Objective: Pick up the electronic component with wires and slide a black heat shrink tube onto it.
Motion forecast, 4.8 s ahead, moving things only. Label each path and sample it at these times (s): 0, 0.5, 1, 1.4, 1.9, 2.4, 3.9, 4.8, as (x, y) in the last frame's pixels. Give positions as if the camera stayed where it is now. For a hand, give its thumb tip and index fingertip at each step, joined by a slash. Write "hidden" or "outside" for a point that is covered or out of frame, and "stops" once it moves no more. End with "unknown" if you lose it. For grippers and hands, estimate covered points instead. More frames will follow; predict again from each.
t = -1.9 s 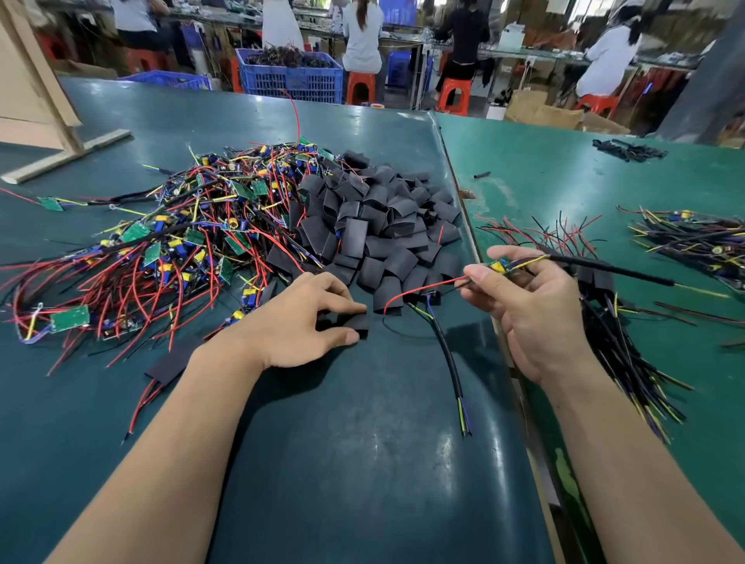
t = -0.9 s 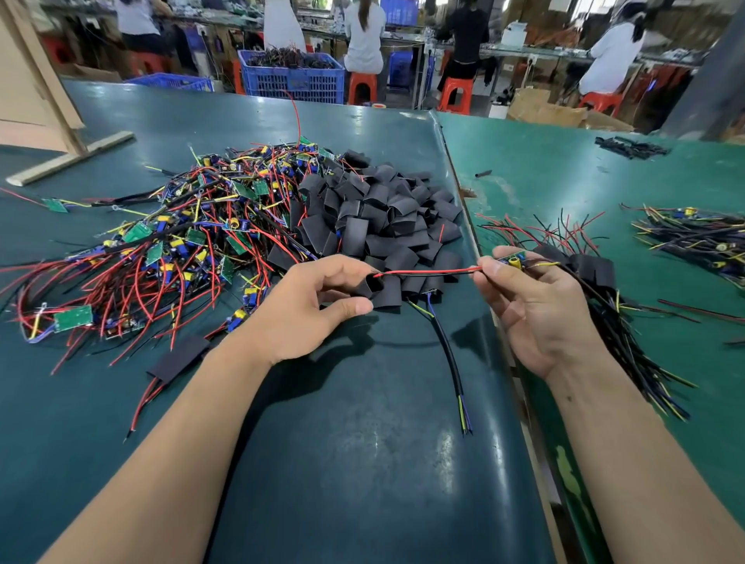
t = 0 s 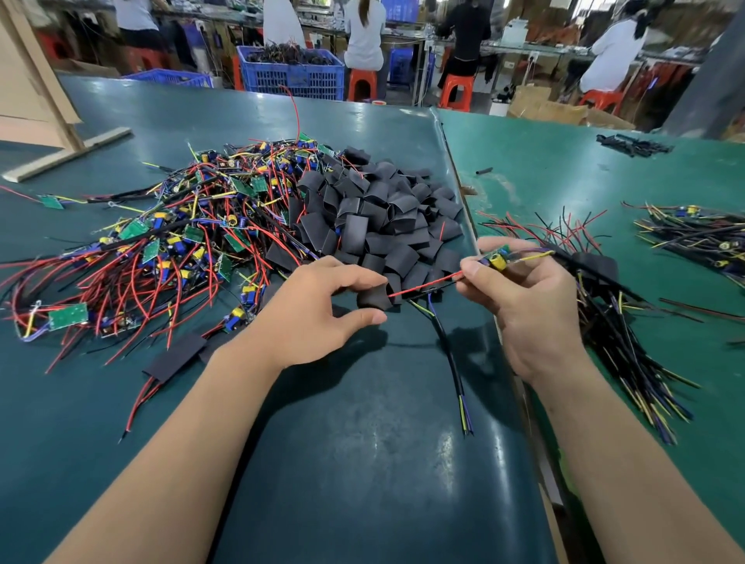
small circuit board with wires: (495, 258) (449, 271) (431, 274) (429, 276) (428, 277) (422, 286) (430, 281) (435, 295)
black heat shrink tube: (374, 297) (405, 291) (404, 284) (404, 288) (406, 287) (403, 299) (424, 283) (433, 298)
left hand: (381, 314)/(386, 278) (413, 306)/(413, 271) (411, 296)/(409, 261) (410, 295)/(413, 263) (413, 297)/(414, 262) (421, 298)/(422, 261) (416, 297)/(416, 260) (432, 313)/(436, 256)
right hand: (465, 264)/(481, 240) (439, 285)/(437, 265) (442, 276)/(440, 259) (442, 279)/(449, 267) (434, 289)/(445, 278) (430, 293)/(433, 278) (452, 274)/(447, 261) (466, 275)/(441, 269)

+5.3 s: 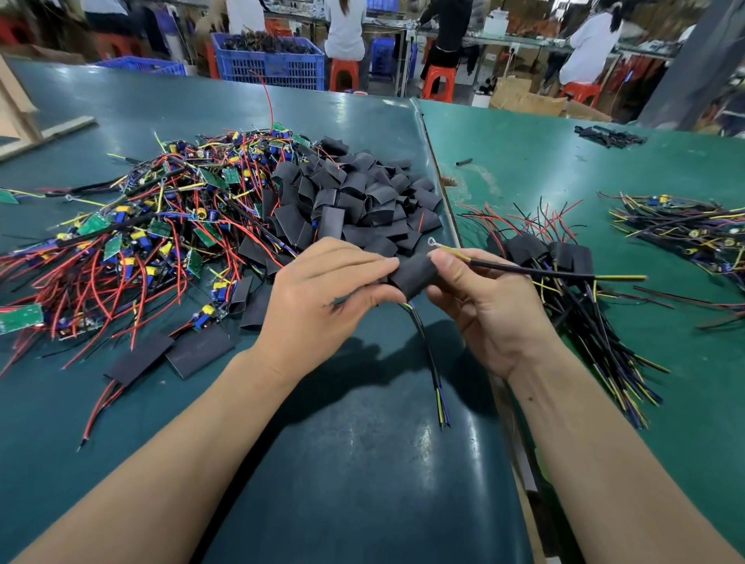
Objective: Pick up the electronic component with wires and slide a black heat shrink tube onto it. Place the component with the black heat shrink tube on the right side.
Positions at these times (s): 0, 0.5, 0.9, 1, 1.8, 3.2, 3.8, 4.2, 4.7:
small circuit board with wires: (416, 273) (415, 285) (416, 294) (411, 282) (402, 284) (551, 234) (559, 248) stops
black heat shrink tube: (413, 274) (414, 286) (414, 296) (409, 284) (400, 285) (551, 233) (557, 246) stops
left hand: (395, 282)/(387, 254) (404, 293)/(407, 248) (416, 303)/(419, 249) (401, 290)/(406, 241) (397, 297)/(397, 254) (371, 261)/(367, 239) (335, 252)/(338, 249) (323, 278)/(320, 250) (390, 290)/(382, 250)
right hand: (436, 258)/(434, 255) (438, 255)/(419, 266) (435, 259)/(419, 276) (433, 263)/(414, 266) (419, 263)/(413, 268) (555, 241)/(546, 241) (475, 243)/(456, 263) (464, 250)/(451, 273) (403, 281)/(396, 274)

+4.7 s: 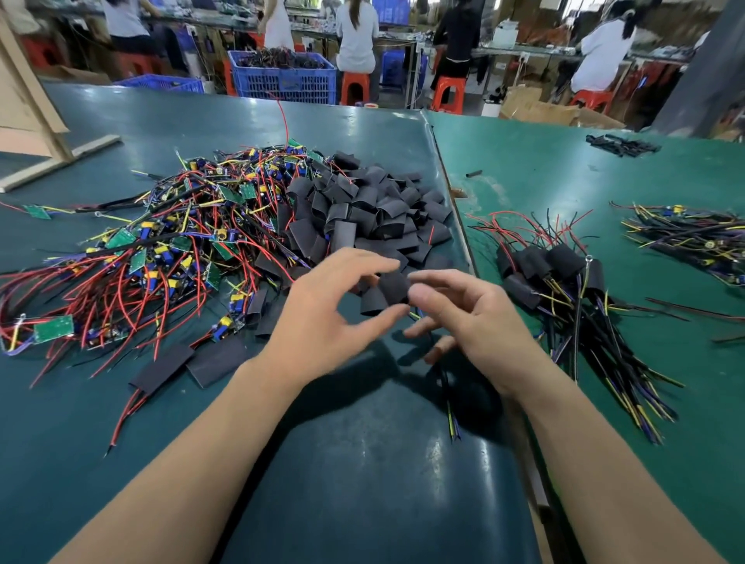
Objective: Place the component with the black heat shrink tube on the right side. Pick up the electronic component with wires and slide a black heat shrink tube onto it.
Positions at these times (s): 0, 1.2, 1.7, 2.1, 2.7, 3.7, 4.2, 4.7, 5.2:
small circuit board with wires: hidden (440, 249) (429, 293) (492, 246) (510, 239) (519, 243) (508, 245) (485, 252) (438, 267)
black heat shrink tube: hidden hidden hidden hidden (338, 311) (360, 272) (358, 271) (374, 292) (392, 290)
left hand: (401, 302)/(392, 264) (403, 331)/(454, 323) (361, 285)/(379, 288) (339, 304)/(362, 269) (354, 320)/(356, 294) (373, 286)/(359, 233) (372, 282)/(362, 230) (380, 306)/(385, 263) (402, 302)/(396, 258)
right hand: (413, 294)/(407, 287) (482, 237)/(443, 265) (447, 283)/(440, 309) (495, 243)/(468, 232) (492, 245)/(488, 231) (479, 249)/(503, 237) (460, 260)/(495, 230) (448, 259)/(471, 235) (458, 263)/(450, 246)

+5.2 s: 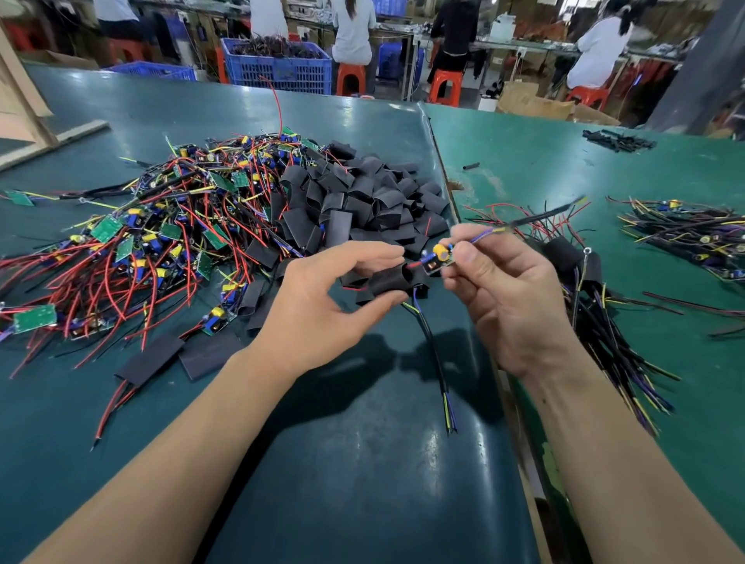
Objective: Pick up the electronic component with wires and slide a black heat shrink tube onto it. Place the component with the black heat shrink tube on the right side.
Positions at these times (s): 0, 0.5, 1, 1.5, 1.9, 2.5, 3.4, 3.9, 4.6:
small circuit board with wires: (438, 256) (414, 267) (418, 280) (422, 264) (421, 269) (418, 268) (579, 227) (571, 245) (571, 245)
black heat shrink tube: (390, 280) (388, 279) (389, 285) (405, 266) (415, 269) (414, 269) (577, 226) (569, 244) (569, 244)
left hand: (400, 292)/(394, 247) (400, 291)/(393, 242) (406, 294)/(401, 249) (393, 289)/(378, 241) (395, 284)/(386, 246) (395, 280)/(389, 254) (362, 250)/(369, 249) (344, 246)/(349, 254) (213, 257)/(193, 233)
right hand: (458, 252)/(451, 234) (435, 271)/(432, 256) (429, 285)/(434, 276) (443, 269)/(448, 256) (445, 270)/(442, 265) (442, 263)/(428, 261) (571, 235)/(573, 235) (585, 255)/(565, 250) (500, 248)/(482, 268)

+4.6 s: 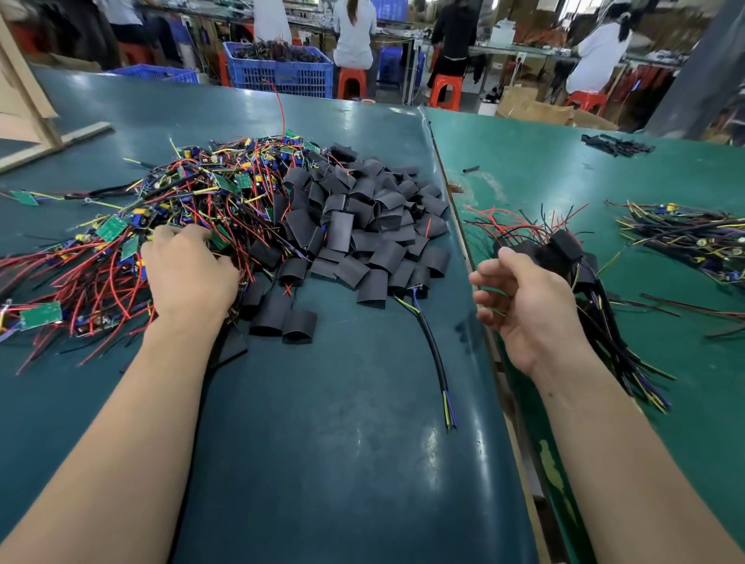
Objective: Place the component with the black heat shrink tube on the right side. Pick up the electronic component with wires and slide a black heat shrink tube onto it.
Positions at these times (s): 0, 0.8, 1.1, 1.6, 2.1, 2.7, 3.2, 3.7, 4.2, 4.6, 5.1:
small circuit board with wires: hidden hidden hidden (221, 231) (411, 273) (415, 280) (493, 249) (507, 252) (522, 260) (521, 260) (523, 266)
black heat shrink tube: (372, 288) (372, 288) (372, 288) (372, 288) (372, 288) (372, 288) (372, 288) (366, 293) (354, 305) (363, 319) (355, 318)
left hand: (216, 257)/(196, 233) (189, 234)/(182, 219) (205, 274)/(193, 257) (226, 235)/(197, 209) (395, 270)/(407, 254) (403, 260)/(403, 264) (354, 253)/(350, 271) (387, 308)/(365, 307) (368, 312)/(356, 288) (378, 322)/(364, 304) (371, 330)/(372, 292)
right hand: (499, 249)/(481, 269) (486, 249)/(469, 270) (485, 250)/(468, 271) (479, 250)/(464, 271) (424, 263)/(412, 275) (424, 270)/(414, 258) (495, 244)/(504, 231) (484, 250)/(497, 233) (483, 254)/(496, 240) (482, 258)/(491, 245) (482, 266)/(491, 256)

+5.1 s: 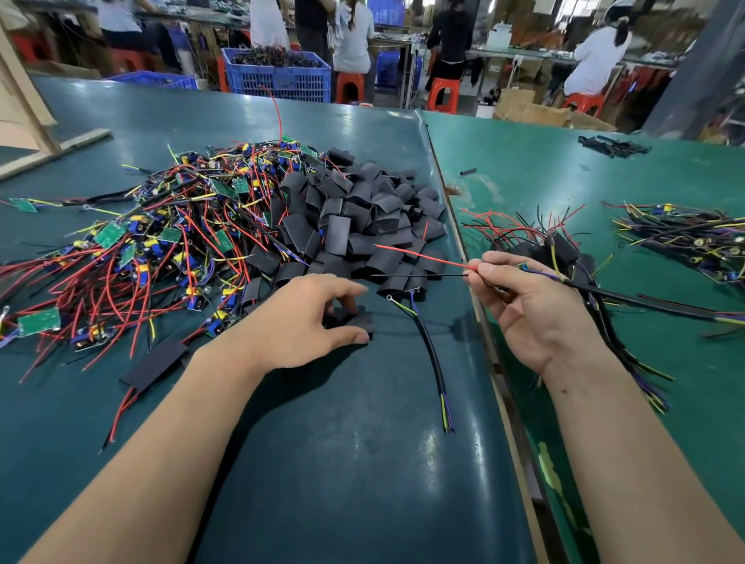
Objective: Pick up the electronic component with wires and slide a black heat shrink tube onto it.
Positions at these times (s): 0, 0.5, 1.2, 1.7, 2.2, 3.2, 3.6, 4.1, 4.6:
small circuit board with wires: (519, 269) (516, 266) (505, 268) (465, 282) (425, 301) (420, 283) (426, 279) (415, 287) (400, 281)
black heat shrink tube: (353, 322) (351, 281) (347, 269) (387, 300) (385, 292) (385, 295) (394, 292) (392, 293) (388, 283)
left hand: (369, 333)/(370, 295) (365, 294)/(361, 260) (360, 288)/(358, 250) (401, 313)/(398, 277) (398, 305)/(395, 270) (398, 309)/(402, 279) (409, 302)/(409, 271) (410, 305)/(401, 277) (401, 290)/(394, 266)
right hand: (478, 269)/(487, 259) (477, 266)/(486, 254) (465, 273)/(472, 262) (427, 266)/(433, 279) (421, 290)/(420, 282) (429, 278)/(432, 276) (438, 273)/(434, 273) (426, 292)/(421, 279) (431, 261)/(400, 272)

